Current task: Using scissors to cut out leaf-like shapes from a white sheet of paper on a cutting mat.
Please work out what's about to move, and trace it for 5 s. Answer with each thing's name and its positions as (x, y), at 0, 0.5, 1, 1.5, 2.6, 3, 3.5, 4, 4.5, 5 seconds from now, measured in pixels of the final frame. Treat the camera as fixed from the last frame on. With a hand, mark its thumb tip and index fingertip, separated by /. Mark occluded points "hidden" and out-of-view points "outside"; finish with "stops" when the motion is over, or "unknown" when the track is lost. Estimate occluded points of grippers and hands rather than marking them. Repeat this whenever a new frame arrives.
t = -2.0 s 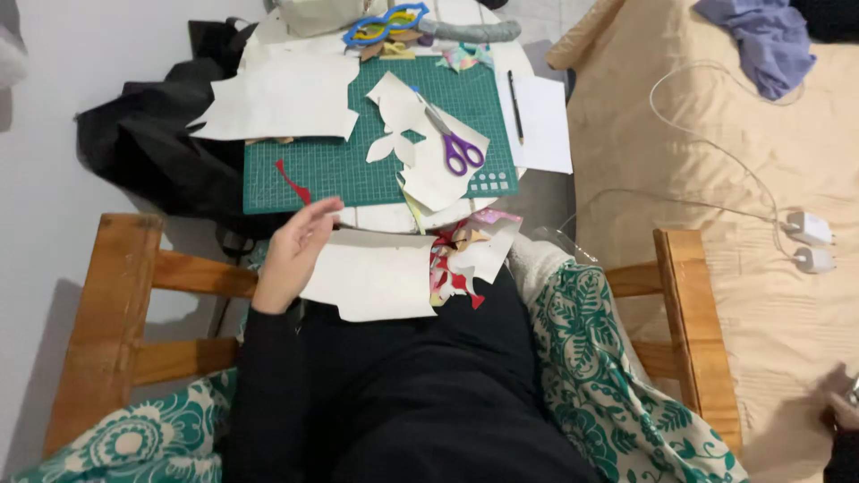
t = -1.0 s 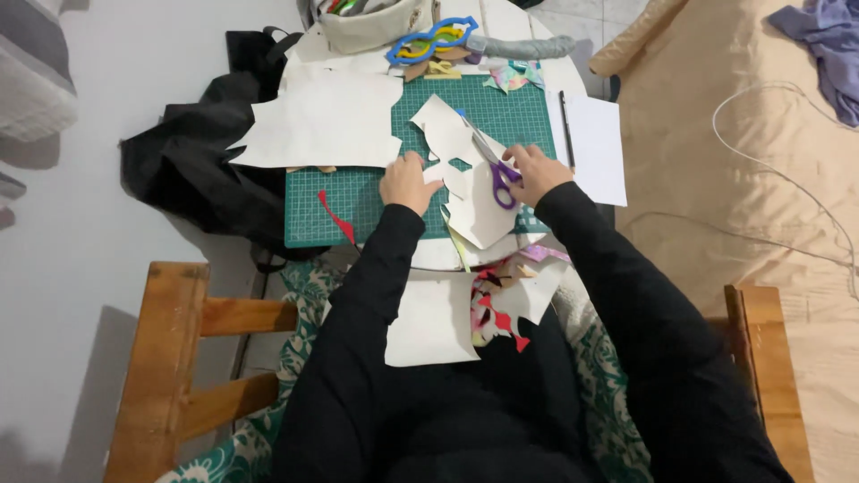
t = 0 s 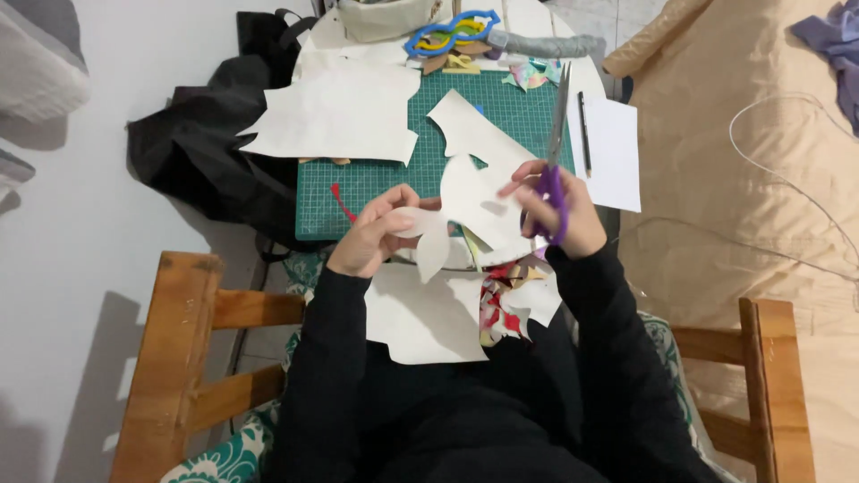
purple-handled scissors: (553, 174) (550, 214) (555, 277) (494, 365) (503, 370) (507, 373) (518, 376) (522, 371) stops
four-petal paper cutout: (446, 215) (444, 210) (430, 256) (418, 284) (425, 285) (431, 288) (445, 279) (452, 272) (459, 253) (464, 272)
left hand: (415, 218)/(412, 214) (398, 225)/(447, 216) (486, 288)/(469, 279) (468, 317)/(455, 307) (481, 324)/(466, 314) (500, 318)/(472, 332) (491, 338)/(476, 365) (493, 343)/(478, 364) (496, 331)/(487, 339) (494, 331)/(483, 344)
right hand: (515, 194)/(515, 176) (495, 233)/(521, 221) (502, 290)/(519, 270) (464, 425)/(466, 374) (468, 412)/(478, 382) (473, 410)/(483, 384) (500, 425)/(503, 381) (512, 423)/(514, 379) (507, 419)/(514, 383) (503, 415)/(500, 380)

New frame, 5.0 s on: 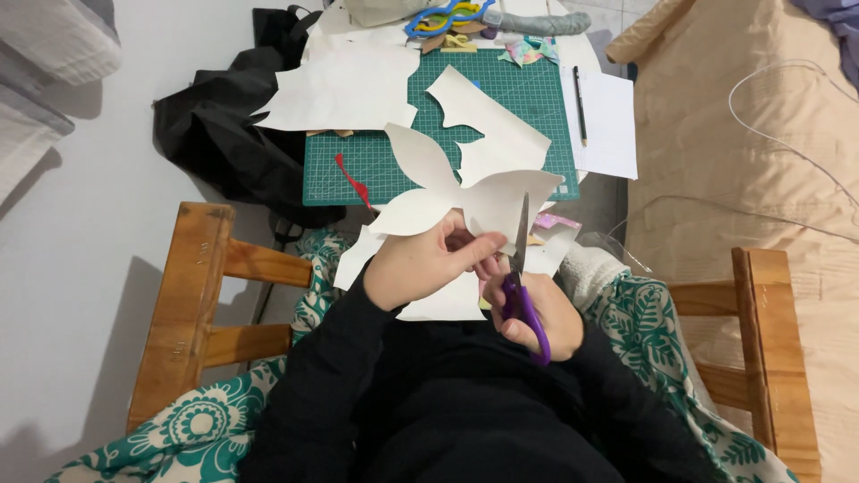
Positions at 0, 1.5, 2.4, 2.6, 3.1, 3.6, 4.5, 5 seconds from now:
four-petal paper cutout: (463, 196) (471, 188) (474, 194) (473, 193) (476, 195) (477, 193) (485, 211) (484, 208)
left hand: (489, 238)/(480, 257) (502, 237)/(486, 252) (504, 222)/(481, 216) (500, 224)/(474, 228) (511, 230)/(487, 231) (495, 228)/(480, 228) (500, 237)/(483, 190) (508, 234)/(496, 234)
right hand: (501, 328)/(500, 308) (493, 321)/(504, 314) (500, 321)/(515, 312) (504, 325)/(520, 315) (507, 317)/(521, 303) (509, 321)/(526, 307) (511, 318)/(528, 299) (509, 320)/(533, 303)

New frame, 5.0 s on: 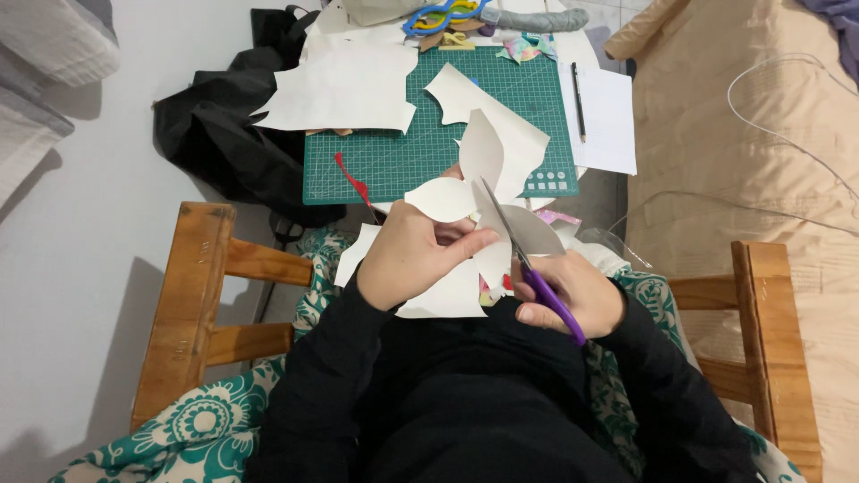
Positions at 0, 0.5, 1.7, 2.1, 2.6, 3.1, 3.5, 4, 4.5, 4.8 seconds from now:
purple-handled scissors: (526, 264) (527, 272) (568, 214) (525, 276) (554, 268) (502, 276) (505, 264) stops
four-petal paper cutout: (481, 204) (467, 203) (483, 227) (476, 231) (468, 230) (485, 243) (491, 248) stops
left hand: (504, 230)/(493, 231) (477, 227)/(462, 193) (478, 236)/(469, 244) (466, 226)/(458, 261) (467, 217)/(465, 247) (481, 230)/(475, 236) (495, 233)/(488, 233) (494, 234)/(486, 235) stops
right hand: (508, 316)/(531, 299) (515, 327)/(538, 304) (521, 231)/(528, 217) (484, 257)/(488, 254) (500, 285)/(509, 283) (468, 311)/(474, 290) (469, 290)/(473, 286) (474, 291)/(483, 303) (474, 301)/(478, 289) (473, 289)/(472, 285)

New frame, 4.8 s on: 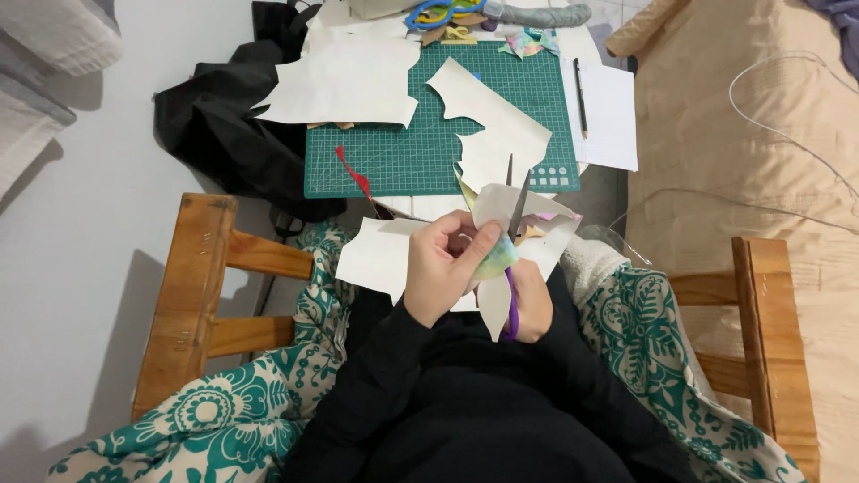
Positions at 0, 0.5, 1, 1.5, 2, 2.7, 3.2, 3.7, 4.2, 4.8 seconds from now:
purple-handled scissors: (510, 255) (500, 259) (504, 259) (501, 263) (502, 263) (506, 266) (511, 271) (513, 274) (515, 274) (521, 269)
four-petal paper cutout: (495, 246) (484, 246) (485, 251) (476, 255) (477, 261) (476, 270) (475, 276) (474, 283) stops
right hand: (476, 286)/(474, 282) (474, 300)/(482, 291) (476, 292)/(490, 289) (479, 302)/(497, 302) (478, 300)/(495, 296) (486, 307)/(500, 302) (487, 308)/(511, 307) (488, 314)/(504, 306) (492, 315)/(513, 313) (491, 294)/(501, 309)

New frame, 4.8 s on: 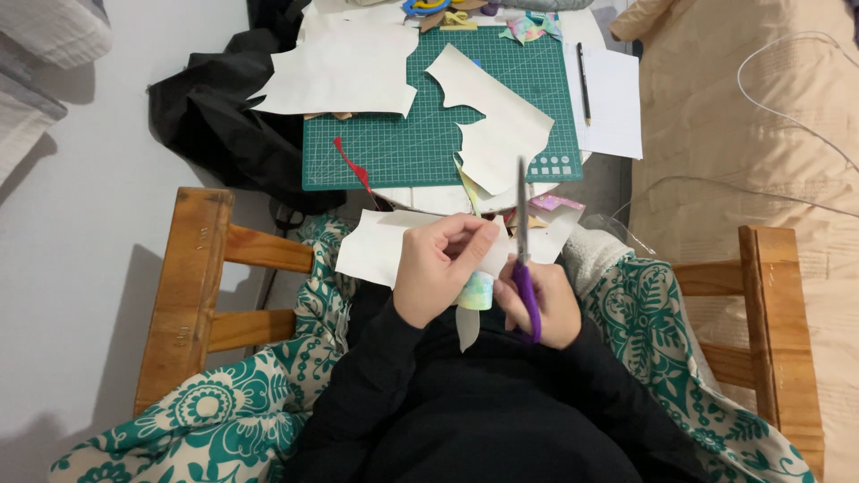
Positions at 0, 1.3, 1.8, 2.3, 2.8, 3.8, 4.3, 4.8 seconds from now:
purple-handled scissors: (522, 262) (607, 219) (616, 210) (619, 209) (560, 235) (521, 187) (594, 96) (593, 9)
four-petal paper cutout: (478, 279) (508, 250) (514, 251) (519, 249) (487, 240) (466, 203) (534, 111) (564, 11)
left hand: (493, 226)/(498, 234) (499, 254)/(507, 239) (465, 240)/(490, 230) (486, 257)/(502, 239) (477, 234)/(477, 235) (474, 223)/(456, 219) (465, 227)/(455, 209) (451, 218)/(451, 210)
right hand: (492, 287)/(502, 302) (547, 223)/(566, 227) (554, 214)/(571, 211) (556, 213)/(576, 207) (503, 252)/(525, 242) (480, 219)/(504, 208) (552, 133)/(573, 117) (594, 16)/(598, 8)

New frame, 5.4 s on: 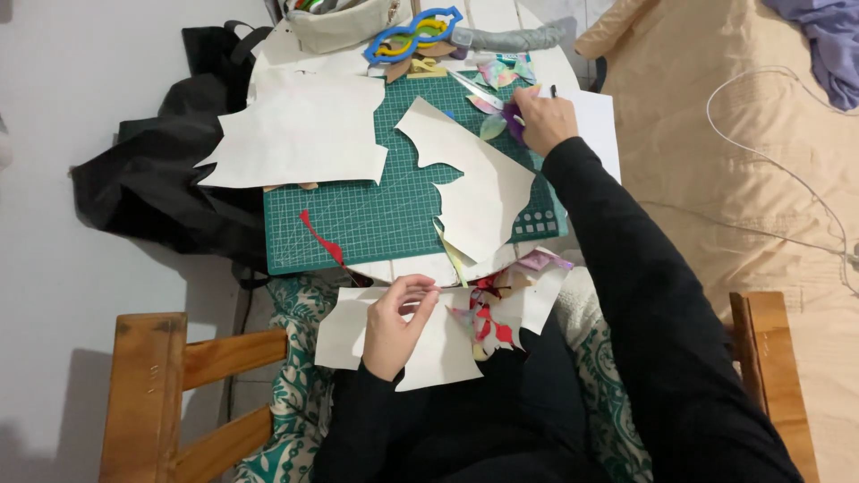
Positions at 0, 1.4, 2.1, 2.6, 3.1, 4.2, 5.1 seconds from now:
purple-handled scissors: (502, 107) (578, 145) (631, 200) (541, 356) (494, 375) (497, 381) (500, 383)
four-petal paper cutout: (497, 115) (530, 170) stops
white sheet with leaf-shaped notch: (478, 176) (479, 174) (501, 203) (445, 205) (463, 222) (474, 226) (480, 236)
left hand: (434, 294)/(432, 284) (488, 309)/(488, 279) (493, 334)/(474, 308) (467, 333)/(432, 298) (468, 355)/(428, 318) (472, 365)/(432, 329) (480, 369)/(435, 339)
right hand: (514, 112)/(521, 99) (539, 179)/(545, 163) (578, 219)/(583, 211) (532, 411)/(514, 378) (477, 437)/(479, 395) (477, 441)/(488, 407) (480, 444)/(497, 416)

